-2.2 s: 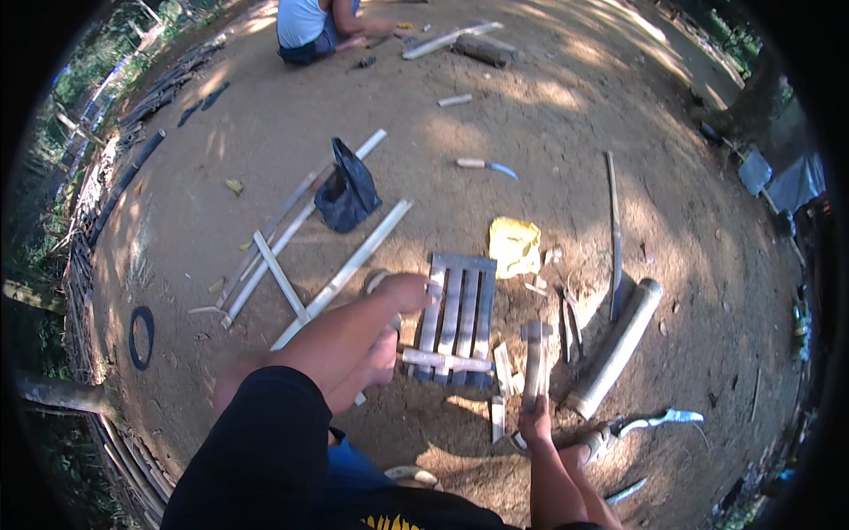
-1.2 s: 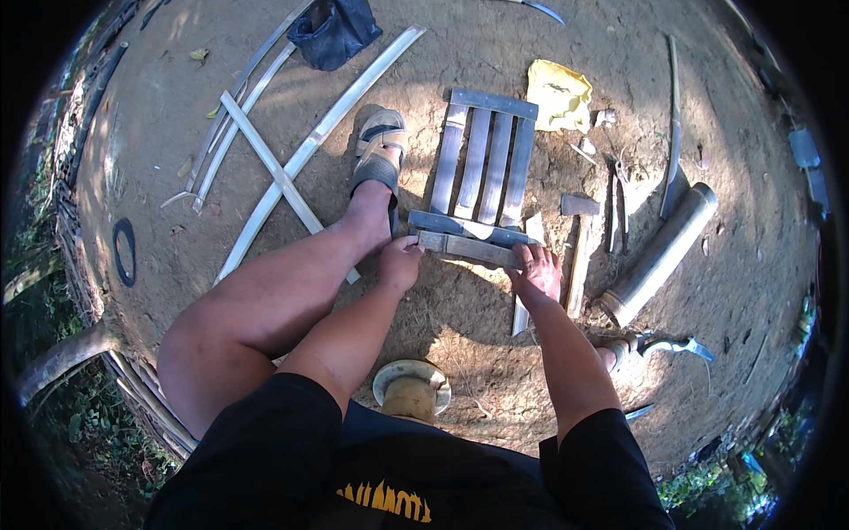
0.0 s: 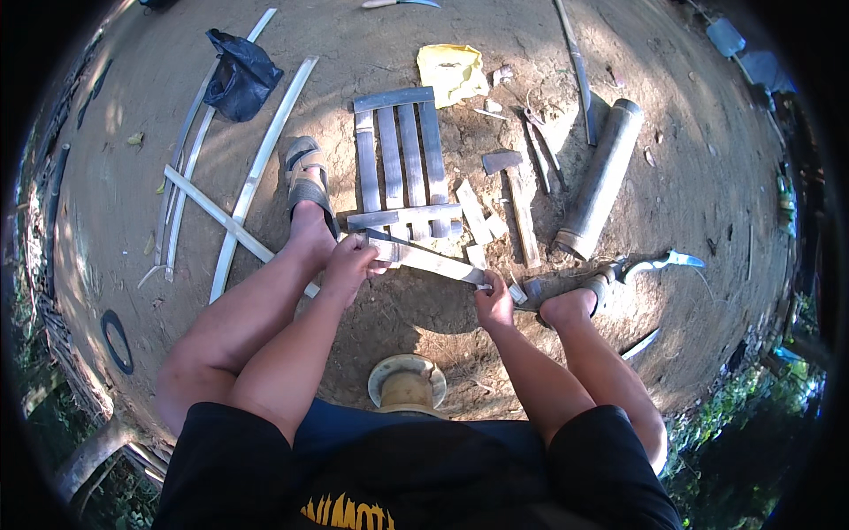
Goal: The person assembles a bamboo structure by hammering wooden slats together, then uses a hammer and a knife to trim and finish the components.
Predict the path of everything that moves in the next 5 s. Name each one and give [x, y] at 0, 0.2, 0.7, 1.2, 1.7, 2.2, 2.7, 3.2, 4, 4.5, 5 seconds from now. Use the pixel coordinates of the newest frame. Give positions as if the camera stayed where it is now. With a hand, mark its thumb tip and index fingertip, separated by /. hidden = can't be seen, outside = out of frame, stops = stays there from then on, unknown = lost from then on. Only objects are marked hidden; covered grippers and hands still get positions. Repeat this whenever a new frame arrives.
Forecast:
short bamboo slat: [424, 260] [406, 282] [407, 293] [413, 295] [415, 293] [423, 294] [421, 300] [431, 292] [437, 332] [468, 341] [468, 313]
large straight knife: [641, 346] [641, 346] [641, 346] [641, 346] [641, 346] [625, 354] [628, 350] hidden hidden hidden hidden
left hand: [374, 252]/[371, 251] [368, 281]/[357, 278] [365, 305]/[363, 304] [365, 302]/[366, 300] [365, 293]/[361, 289] [382, 292]/[370, 293] [372, 301]/[365, 307] [397, 303]/[391, 309] [404, 324]/[404, 334] [418, 334]/[417, 335] [408, 316]/[395, 302]
right hand: [479, 289]/[486, 270] [500, 270]/[513, 255] [508, 254]/[529, 237] [513, 261]/[524, 247] [602, 228]/[610, 202] [573, 377]/[592, 380] [584, 365]/[595, 366] [588, 348]/[597, 354] [593, 356]/[604, 359] [595, 364]/[605, 367] [596, 354]/[608, 357]

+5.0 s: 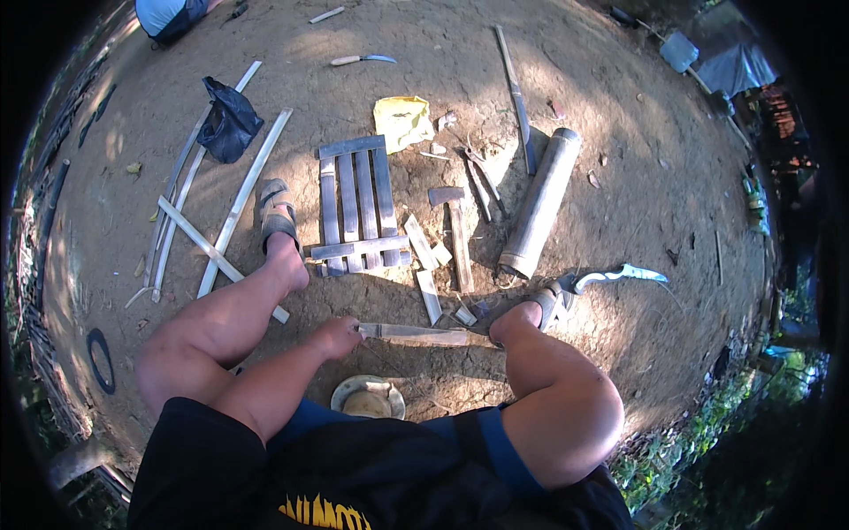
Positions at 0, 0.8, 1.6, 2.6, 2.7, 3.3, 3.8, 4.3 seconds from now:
long bamboo strip with a dark end: [516, 98] [516, 98] [507, 104] [423, 233] [424, 232] [421, 231] [434, 248] [440, 248]
left hand: [365, 338]/[355, 327] [294, 247]/[256, 233] [305, 245]/[268, 233] [347, 303]/[342, 294] [346, 303]/[342, 294] [329, 293]/[329, 291] [340, 287]/[334, 280] [342, 278]/[336, 277]
right hand: [558, 373]/[573, 375] [551, 172]/[558, 157] [506, 151]/[507, 154] [413, 287]/[420, 278] [424, 271]/[431, 256] [423, 243]/[415, 232] [442, 259]/[438, 246] [443, 262]/[440, 247]

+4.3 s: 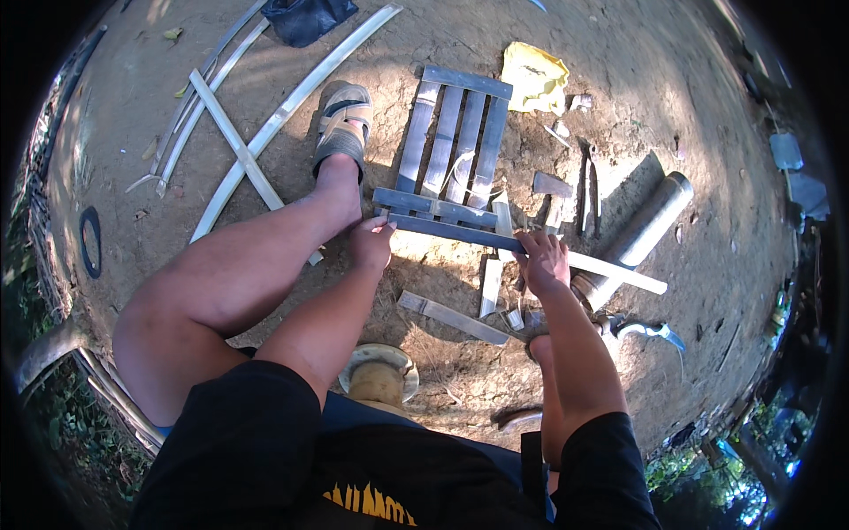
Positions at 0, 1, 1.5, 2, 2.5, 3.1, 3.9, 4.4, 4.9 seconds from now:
long bamboo strip with a dark end: [528, 246] [516, 281] [515, 279] [550, 287] [531, 310] [545, 271] [588, 106] [587, 106] [589, 118]
slatted bamboo panel: [451, 146] [451, 146] [447, 130] [471, 116] stops
left hand: [395, 225]/[387, 219] [400, 217]/[389, 220] [388, 187]/[388, 189] [417, 162]/[406, 161] [417, 235]/[407, 228] [432, 180]/[432, 178] [473, 40]/[469, 43] [471, 41]/[462, 46] [464, 41]/[458, 48]
right hand: [517, 254]/[519, 236] [510, 292]/[512, 273] [515, 293]/[521, 273] [550, 301]/[554, 281] [514, 308]/[517, 289] [539, 279]/[543, 256] [578, 113]/[585, 105] [571, 111]/[578, 101] [535, 95]/[551, 84]

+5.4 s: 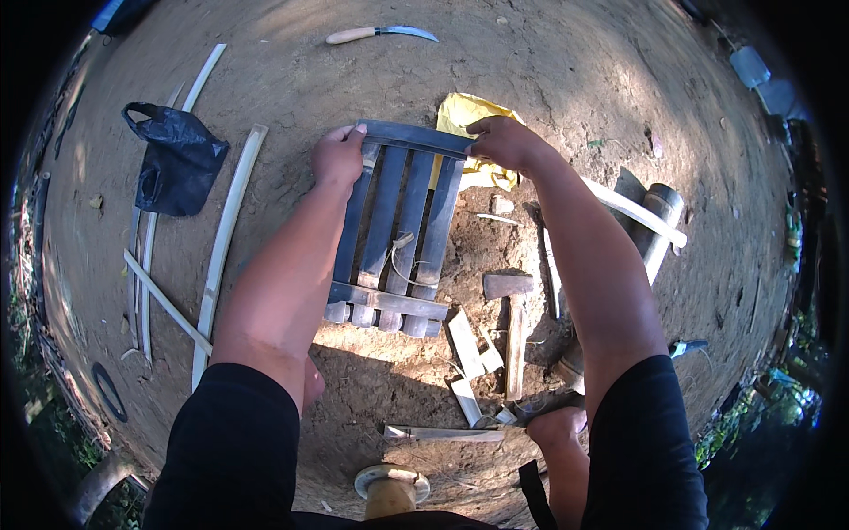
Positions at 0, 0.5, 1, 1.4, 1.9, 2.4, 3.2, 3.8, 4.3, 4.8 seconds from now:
long bamboo strip with a dark end: [524, 159] [521, 154] [521, 154] [520, 154] [519, 153] [521, 152] [697, 487] outside outside outside
left hand: [364, 127]/[363, 132] [363, 127]/[366, 132] [362, 128]/[362, 131] [357, 132]/[359, 132] [356, 133]/[358, 132] [356, 130]/[354, 127] [622, 505]/[596, 470] outside stops
right hand: [468, 154]/[472, 132] [477, 158]/[474, 134] [476, 155]/[478, 134] [476, 157]/[479, 136] [475, 156]/[478, 136] [479, 155]/[481, 135] [648, 506]/[674, 491] outside outside outside

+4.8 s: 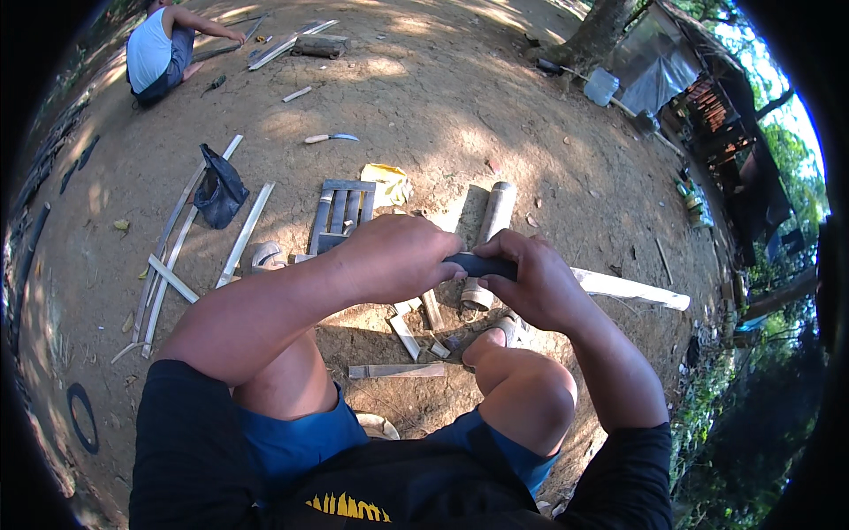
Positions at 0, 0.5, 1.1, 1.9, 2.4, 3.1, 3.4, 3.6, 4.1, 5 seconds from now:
long bamboo strip with a dark end: [515, 270] [512, 268] [510, 268] [506, 256] [478, 224] [446, 110] [374, 141] [385, 213] [353, 276] [388, 247]
thick bamboo tube: [490, 238] [490, 238] [490, 238] [490, 238] [490, 238] [490, 238] [490, 238] [490, 238] [490, 238] [468, 233]
left hand: [452, 275]/[438, 264] [449, 273]/[439, 262] [449, 273]/[436, 264] [439, 264]/[431, 257] [408, 245]/[404, 238] [464, 231]/[464, 211] [451, 242]/[455, 230] [403, 274]/[412, 247] [362, 287]/[370, 268] [394, 255]/[400, 238]
right hand: [488, 280]/[484, 258] [488, 275]/[483, 256] [480, 279]/[479, 254] [550, 209]/[546, 189] [587, 263]/[589, 259] [451, 265]/[455, 235] [468, 257]/[482, 237] [488, 281]/[493, 261] [493, 257]/[512, 250] [456, 294]/[491, 269]

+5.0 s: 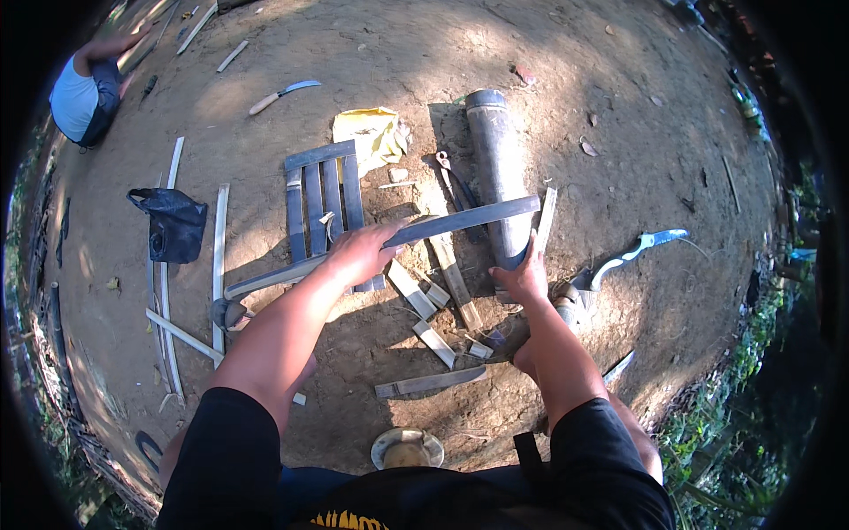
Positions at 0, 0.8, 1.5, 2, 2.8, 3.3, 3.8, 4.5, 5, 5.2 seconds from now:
long bamboo strip with a dark end: [387, 240] [468, 211] [480, 207] [472, 212] [469, 206] [480, 207] stops
curved pruning saw: [637, 248] [637, 248] [641, 250] [646, 236] [537, 226] [524, 250] [525, 250] [522, 241] [527, 259] [523, 242]
left hand: [397, 250]/[402, 221] [489, 219]/[476, 200] [493, 199]/[475, 199] [499, 205]/[474, 204] [508, 195]/[488, 146] [509, 207]/[494, 151] [509, 206]/[496, 151] [508, 207]/[493, 152] [502, 196]/[495, 153] [502, 193]/[494, 152]
right hand: [495, 271]/[538, 230] [488, 275]/[532, 247] [592, 266]/[620, 270] [595, 302]/[599, 300] [522, 323]/[530, 319] [516, 347]/[528, 337] [516, 343]/[527, 340] stops

